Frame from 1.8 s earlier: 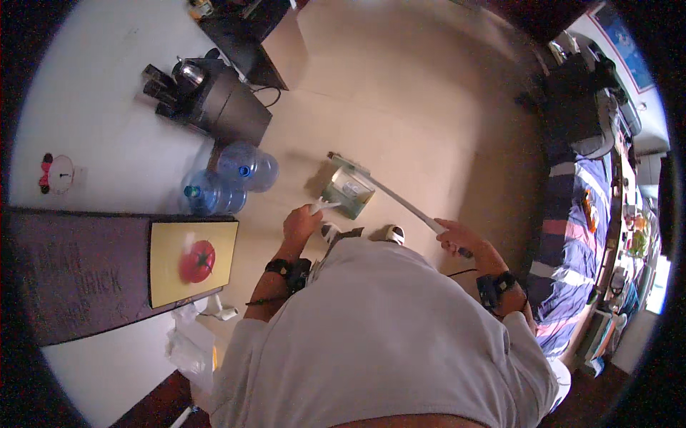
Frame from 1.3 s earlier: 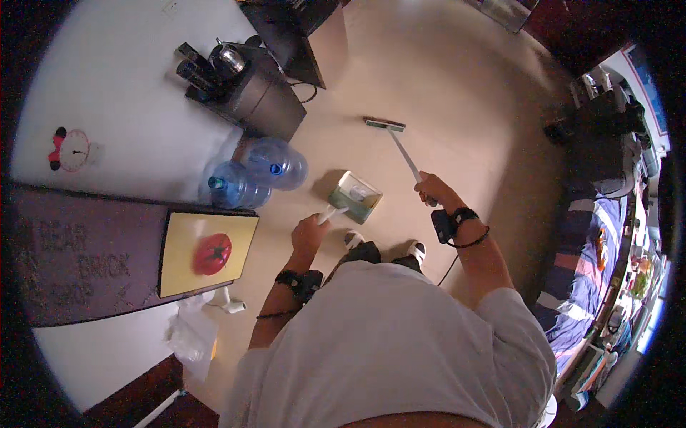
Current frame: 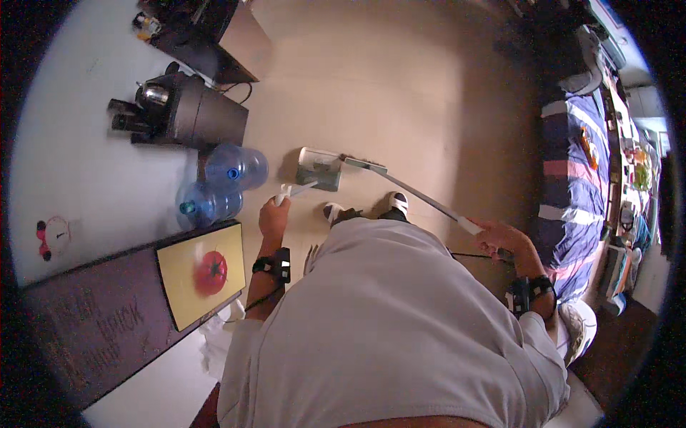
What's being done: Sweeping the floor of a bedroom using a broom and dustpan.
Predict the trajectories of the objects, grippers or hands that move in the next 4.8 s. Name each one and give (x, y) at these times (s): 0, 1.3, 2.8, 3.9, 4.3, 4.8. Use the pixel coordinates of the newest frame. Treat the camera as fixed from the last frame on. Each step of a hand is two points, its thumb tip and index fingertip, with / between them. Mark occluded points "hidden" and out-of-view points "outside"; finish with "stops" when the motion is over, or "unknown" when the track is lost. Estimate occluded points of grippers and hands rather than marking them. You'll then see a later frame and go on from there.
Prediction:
long-handled broom: (413, 193) (482, 168) (429, 236) (508, 254) (503, 249) (521, 260)
green dustpan with long handle: (318, 171) (378, 180) (399, 197) (471, 213) (486, 218) (496, 214)
left hand: (287, 198)/(279, 199) (337, 197)/(325, 194) (374, 209)/(364, 203) (448, 214)/(438, 207) (468, 215)/(458, 206) (484, 204)/(474, 196)
right hand: (477, 239)/(471, 226) (475, 195)/(474, 197) (439, 284)/(437, 271) (500, 295)/(498, 289) (487, 280)/(487, 280) (507, 293)/(504, 291)

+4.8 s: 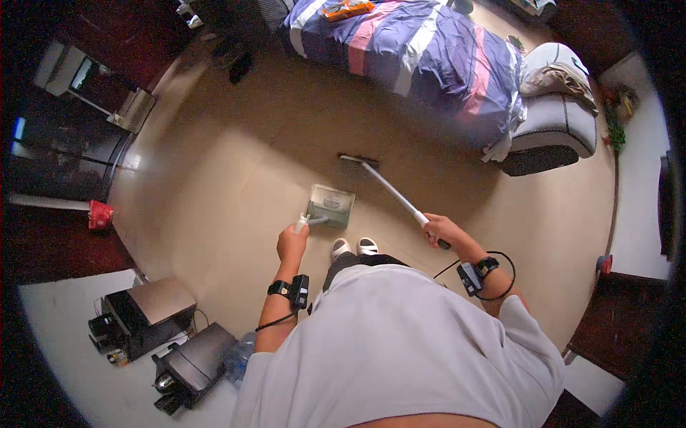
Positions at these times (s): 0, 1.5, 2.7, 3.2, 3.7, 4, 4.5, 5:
long-handled broom: (393, 192) (414, 151) (424, 94) (429, 130) (450, 124) (447, 127) (453, 139) (437, 153)
green dustpan with long handle: (330, 207) (359, 146) (388, 115) (389, 118) (400, 120) (409, 126) stops
left hand: (307, 226)/(300, 229) (350, 153)/(343, 156) (370, 125)/(361, 129) (367, 124)/(359, 129) (379, 129)/(371, 133) (383, 133)/(375, 134) (385, 126)/(377, 128) (387, 128)/(379, 130)
right hand: (424, 226)/(421, 226) (453, 181)/(447, 177) (447, 122)/(441, 114) (455, 165)/(450, 158) (463, 165)/(462, 160) (448, 161)/(448, 156) (468, 182)/(470, 174) (447, 192)/(444, 185)

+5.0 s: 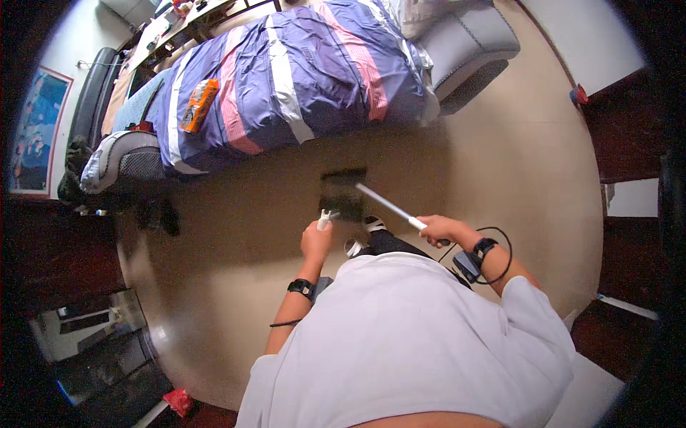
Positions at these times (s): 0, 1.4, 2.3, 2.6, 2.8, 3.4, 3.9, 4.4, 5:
long-handled broom: (386, 203) (462, 160) (482, 158) (502, 143) (503, 144) (475, 169) (462, 184) (438, 212) (433, 257)
green dustpan with long handle: (342, 200) (405, 172) (423, 159) (421, 161) (421, 158) (415, 168) (411, 221) (398, 255) (393, 283)
left hand: (329, 223)/(323, 225) (387, 195)/(378, 199) (411, 183)/(401, 186) (406, 182)/(394, 184) (404, 181)/(393, 183) (399, 191)/(389, 191) (401, 258)/(392, 259) (396, 287)/(388, 286) (387, 305)/(379, 306)
right hand: (421, 235)/(413, 224) (501, 190)/(494, 174) (520, 183)/(511, 170) (516, 170)/(510, 158) (513, 171)/(507, 163) (514, 191)/(501, 181) (491, 208)/(482, 202) (488, 215)/(474, 201) (484, 243)/(469, 240)

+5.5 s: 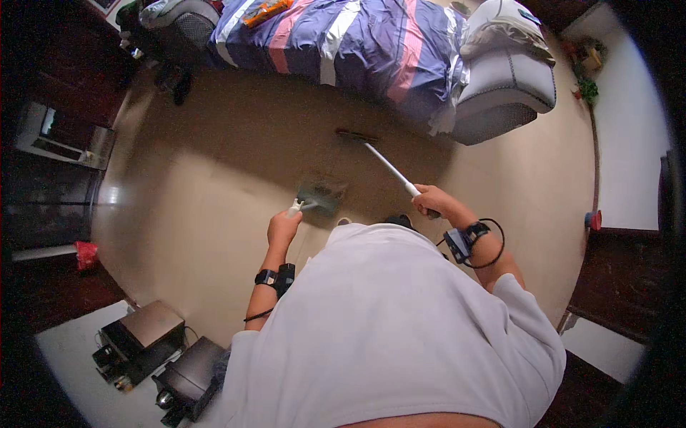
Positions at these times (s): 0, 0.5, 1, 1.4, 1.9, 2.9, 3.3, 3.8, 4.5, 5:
long-handled broom: (388, 165) (405, 223) (461, 209) (466, 228) (490, 207) (456, 204) (409, 223) (422, 199) (396, 212) (377, 216)
green dustpan with long handle: (320, 195) (339, 204) (378, 212) (394, 208) (396, 209) (366, 217) (364, 223) (349, 225) (345, 225) (326, 230)
left hand: (300, 214)/(295, 217) (317, 215)/(309, 213) (347, 224)/(337, 219) (365, 232)/(355, 227) (357, 237)/(346, 236) (349, 238)/(341, 238) (358, 239)/(351, 239) (344, 243)/(337, 242) (327, 242)/(318, 241) (318, 247)/(311, 248)
right hand: (413, 201)/(409, 197) (448, 264)/(440, 247) (468, 248)/(462, 237) (507, 262)/(495, 249) (498, 239)/(492, 230) (472, 241)/(467, 224) (457, 254)/(446, 242) (474, 233)/(466, 221) (454, 233)/(442, 224) (425, 229)/(417, 225)

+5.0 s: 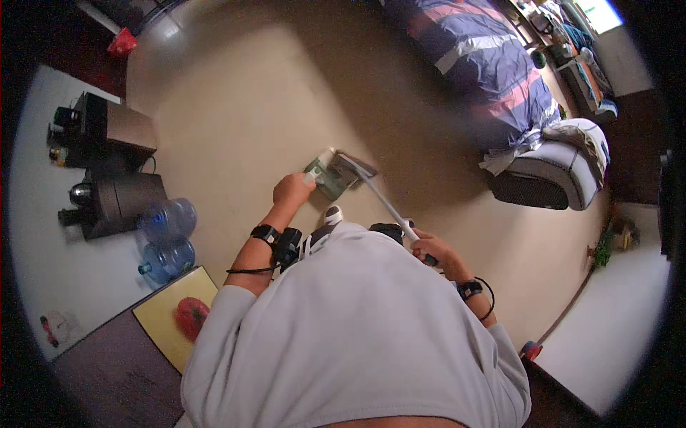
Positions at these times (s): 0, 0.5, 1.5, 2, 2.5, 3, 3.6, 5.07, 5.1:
long-handled broom: (383, 199) (371, 155) (338, 124) (339, 168) (310, 124) (293, 195) (262, 194) (184, 217) (183, 218)
green dustpan with long handle: (331, 175) (299, 181) (281, 184) (290, 179) (281, 188) (254, 226) (234, 256) (205, 262) (204, 264)
left hand: (313, 185)/(306, 182) (284, 198)/(278, 197) (278, 212)/(274, 218) (286, 209)/(281, 213) (283, 214)/(280, 220) (262, 239)/(258, 243) (242, 271)/(239, 272) (219, 281)/(220, 284) (219, 281)/(219, 285)
right hand: (413, 243)/(409, 234) (393, 190)/(391, 186) (372, 154)/(364, 146) (393, 170)/(373, 160) (357, 140)/(349, 134) (344, 175)/(337, 171) (294, 194)/(295, 195) (198, 196)/(201, 191) (197, 199)/(199, 192)

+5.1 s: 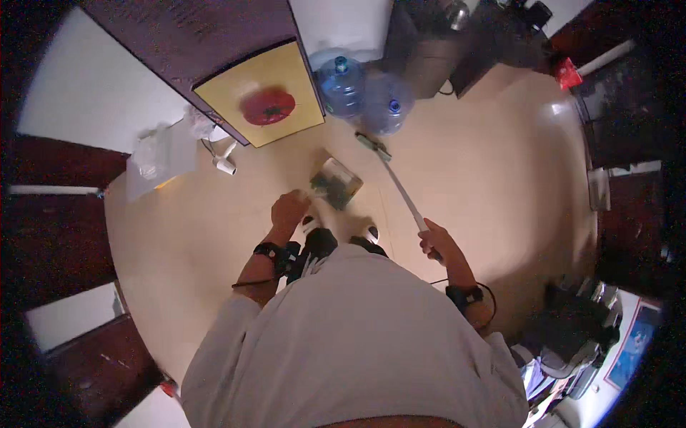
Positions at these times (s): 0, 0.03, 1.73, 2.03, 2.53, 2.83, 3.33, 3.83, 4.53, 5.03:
long-handled broom: (401, 189) (399, 185) (297, 159) (285, 190) (254, 174) (256, 184) (297, 241) (323, 240) (259, 232) (218, 254)
green dustpan with long handle: (336, 184) (333, 183) (243, 176) (242, 183) (234, 195) (245, 206) (248, 215) (244, 223) (203, 227) (201, 230)
left hand: (309, 202)/(303, 194) (309, 202)/(302, 193) (224, 193)/(222, 191) (223, 201)/(220, 199) (208, 224)/(205, 225) (206, 237)/(203, 239) (211, 230)/(207, 229) (209, 235)/(206, 231) (180, 235)/(179, 228) (178, 232)/(177, 227)
right hand: (420, 237)/(421, 224) (418, 233)/(420, 219) (311, 192)/(318, 180) (309, 216)/(311, 204) (276, 202)/(277, 183) (284, 221)/(277, 203) (320, 280)/(326, 259) (327, 291)/(338, 278) (256, 260)/(263, 259) (237, 293)/(244, 277)

